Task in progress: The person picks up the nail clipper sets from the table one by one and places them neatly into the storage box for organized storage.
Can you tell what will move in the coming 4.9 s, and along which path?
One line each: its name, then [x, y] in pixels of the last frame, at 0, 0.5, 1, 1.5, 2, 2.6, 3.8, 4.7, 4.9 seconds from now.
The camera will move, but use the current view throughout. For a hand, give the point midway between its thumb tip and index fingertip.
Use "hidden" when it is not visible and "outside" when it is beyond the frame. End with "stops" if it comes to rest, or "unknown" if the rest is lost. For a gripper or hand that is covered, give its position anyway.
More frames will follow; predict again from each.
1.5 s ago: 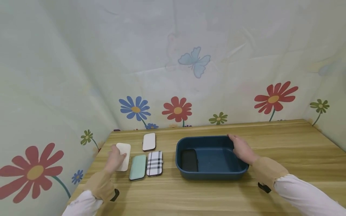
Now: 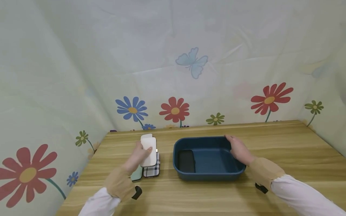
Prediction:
cream white nail clipper case: [149, 152] [164, 148] [181, 146] [187, 146] [194, 148] [201, 151] [205, 156] [206, 159] [207, 160]
left hand: [150, 145] [165, 141] [183, 138] [189, 138] [195, 141] [197, 143] [200, 148] [202, 150] [202, 150]

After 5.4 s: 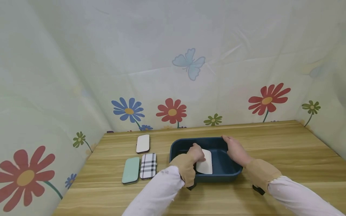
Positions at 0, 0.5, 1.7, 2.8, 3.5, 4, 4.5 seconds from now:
left hand: [202, 151] [204, 156] [202, 153] [203, 153] [195, 148] [186, 143] [167, 142]

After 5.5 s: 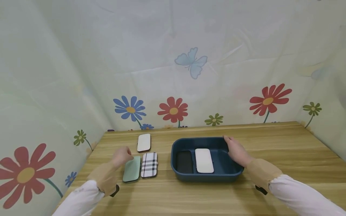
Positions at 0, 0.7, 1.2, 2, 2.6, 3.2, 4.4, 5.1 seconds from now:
mint green nail clipper case: [132, 169] [132, 169] [132, 169] [133, 168] [133, 168] [134, 168] [132, 166] [133, 157]
left hand: [135, 156] [135, 163] [136, 163] [136, 162] [137, 160] [136, 160] [134, 157] [133, 149]

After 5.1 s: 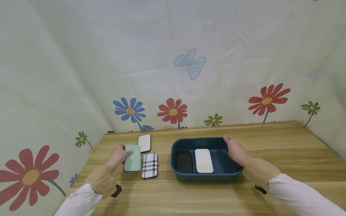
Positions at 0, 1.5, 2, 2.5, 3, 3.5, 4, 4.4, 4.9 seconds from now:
mint green nail clipper case: [132, 158] [148, 153] [155, 150] [164, 149] [174, 148] [181, 149] [189, 148] [194, 150] [201, 151]
left hand: [133, 151] [149, 144] [156, 142] [165, 141] [175, 140] [181, 142] [188, 141] [194, 142] [200, 142]

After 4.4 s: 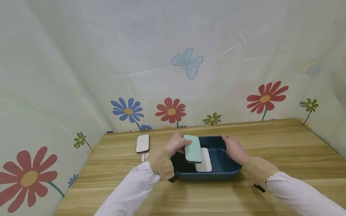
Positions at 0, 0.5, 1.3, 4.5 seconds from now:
mint green nail clipper case: [192, 149] [199, 150] [211, 154] [223, 160]
left hand: [192, 141] [198, 142] [209, 146] [217, 153]

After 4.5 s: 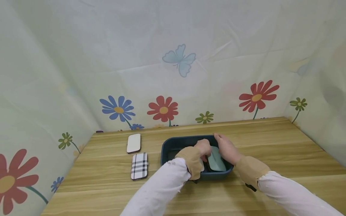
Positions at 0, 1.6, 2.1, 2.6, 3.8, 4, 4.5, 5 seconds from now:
left hand: [210, 152] [200, 145] [202, 145] [193, 136] [155, 137] [150, 140] [143, 144] [142, 154]

